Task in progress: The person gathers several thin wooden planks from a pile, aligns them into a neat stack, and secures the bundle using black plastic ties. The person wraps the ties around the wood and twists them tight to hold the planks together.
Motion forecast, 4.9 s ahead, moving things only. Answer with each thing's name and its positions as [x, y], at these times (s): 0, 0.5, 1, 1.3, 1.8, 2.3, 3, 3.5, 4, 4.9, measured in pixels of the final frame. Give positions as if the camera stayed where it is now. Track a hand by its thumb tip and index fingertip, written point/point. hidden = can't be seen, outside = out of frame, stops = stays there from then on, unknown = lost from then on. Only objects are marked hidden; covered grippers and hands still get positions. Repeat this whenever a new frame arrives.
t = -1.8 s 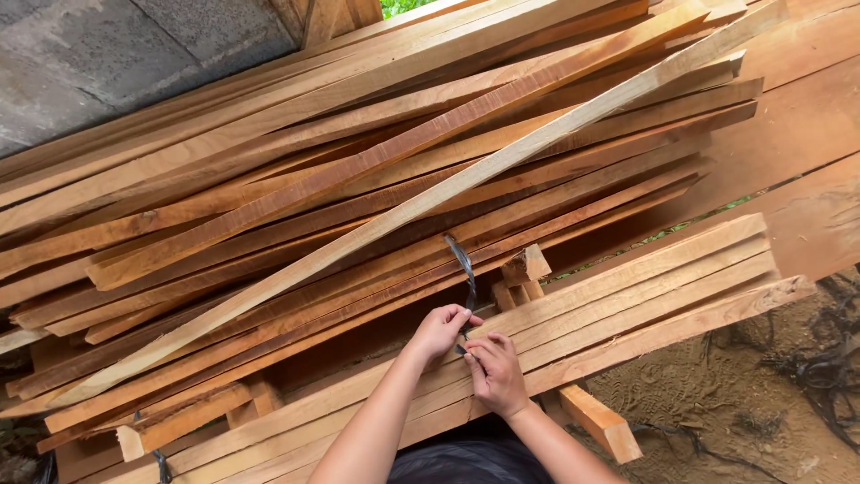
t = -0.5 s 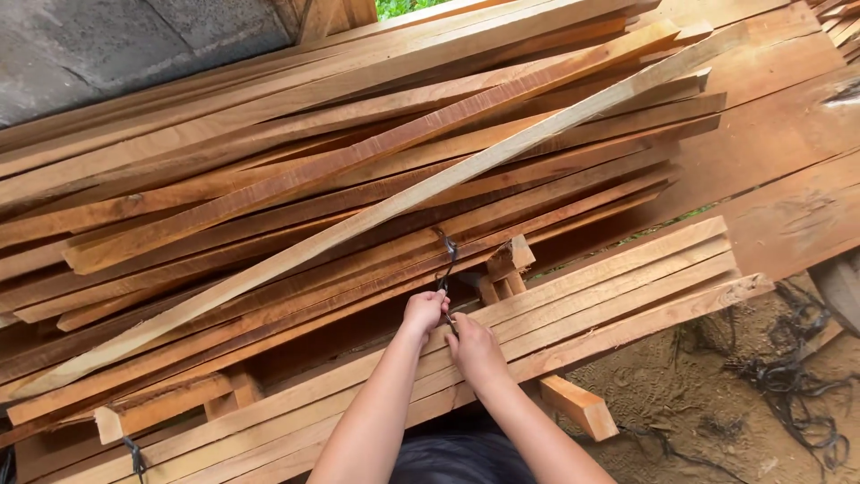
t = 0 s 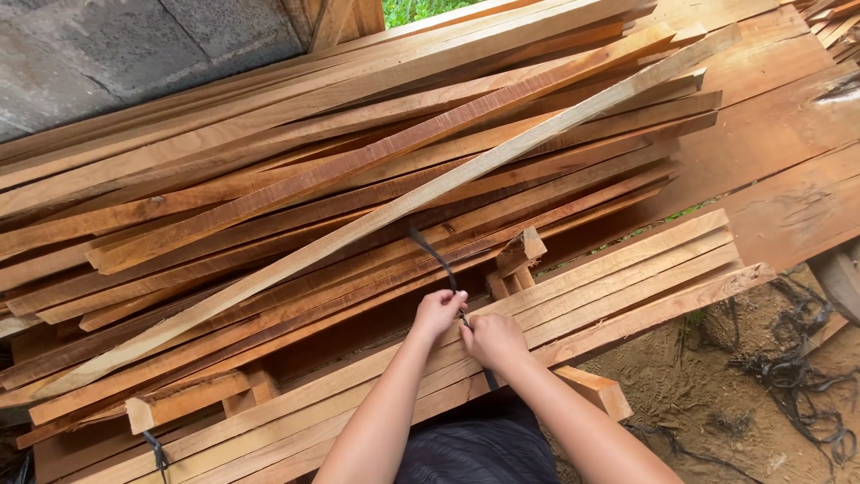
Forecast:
left hand: [463, 292]/[462, 301] [456, 296]/[458, 306] [476, 384]/[446, 315] [471, 399]/[451, 317] [466, 302]/[457, 305] [460, 287]/[462, 302] [455, 284]/[461, 300] [450, 288]/[455, 302] [454, 294]/[459, 306] [439, 286]/[445, 297]
right hand: [463, 328]/[476, 335] [465, 326]/[475, 338] [465, 324]/[475, 334] [465, 322]/[476, 333] [467, 323]/[475, 331] [465, 318]/[478, 332] [465, 308]/[463, 308] [452, 339]/[479, 337] [461, 334]/[471, 346] [453, 299]/[455, 301]

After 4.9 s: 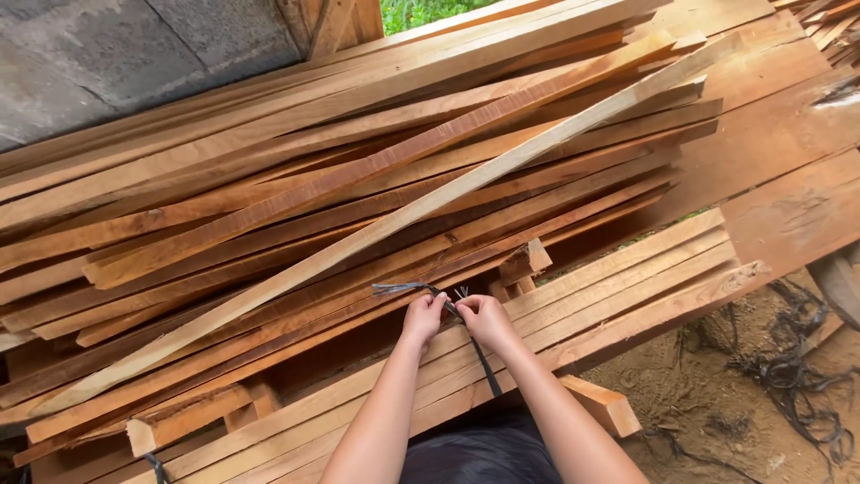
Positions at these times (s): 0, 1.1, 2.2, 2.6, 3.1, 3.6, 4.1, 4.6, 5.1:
black plastic tie strap: [453, 309] [468, 315] stops
left hand: [443, 292]/[449, 303] [458, 313]/[465, 306] [464, 309]/[463, 313] [465, 313]/[465, 317] [463, 309]/[465, 314] [465, 308]/[466, 315] [465, 313]/[466, 316] [464, 310]/[464, 316] [465, 305]/[468, 309]
right hand: [457, 305]/[459, 307] [463, 303]/[467, 314] [469, 310]/[474, 313] [468, 319]/[465, 322] [467, 316]/[464, 325] [457, 318]/[471, 323] [467, 318]/[468, 320] [452, 315]/[469, 330] [469, 317]/[474, 316]

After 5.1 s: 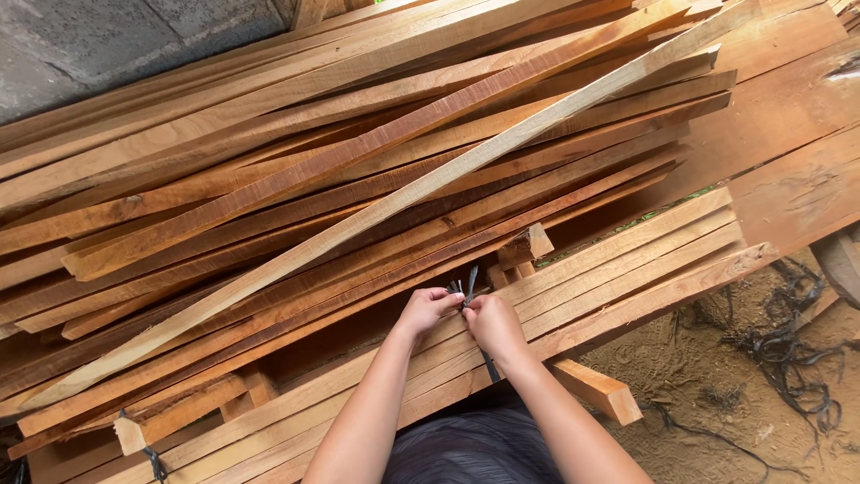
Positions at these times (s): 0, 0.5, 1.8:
right hand: [465, 309]/[470, 308] [463, 324]/[472, 330] [460, 277]/[463, 282]

